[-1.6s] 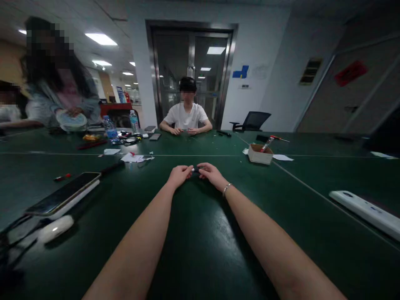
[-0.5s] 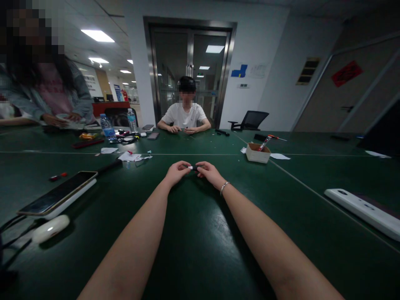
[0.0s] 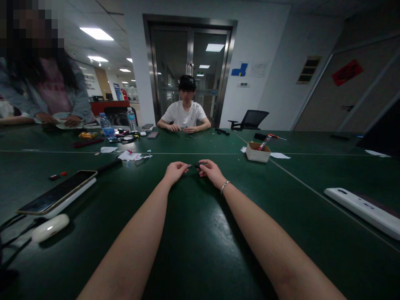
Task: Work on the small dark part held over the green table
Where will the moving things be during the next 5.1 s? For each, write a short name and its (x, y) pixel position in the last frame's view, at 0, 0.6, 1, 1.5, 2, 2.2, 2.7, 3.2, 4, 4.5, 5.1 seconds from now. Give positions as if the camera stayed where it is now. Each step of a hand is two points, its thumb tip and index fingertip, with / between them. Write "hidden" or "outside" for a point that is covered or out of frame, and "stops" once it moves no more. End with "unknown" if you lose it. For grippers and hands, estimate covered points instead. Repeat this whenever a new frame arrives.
left hand: (188, 166)/(188, 167) (190, 166)/(189, 170) (190, 165)/(189, 171) (190, 164)/(186, 175) (190, 164)/(187, 173) (192, 169)/(190, 169) (190, 166)/(191, 167) stops

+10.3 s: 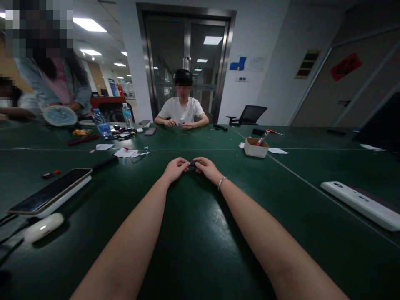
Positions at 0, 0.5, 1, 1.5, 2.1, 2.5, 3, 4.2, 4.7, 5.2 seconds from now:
left hand: (190, 164)/(189, 164) (189, 164)/(188, 162) (188, 163)/(188, 165) (186, 160)/(185, 167) (187, 160)/(186, 168) (186, 159)/(185, 169) (183, 157)/(183, 169) (185, 160)/(185, 169) (182, 157)/(184, 168) (190, 164)/(188, 162)

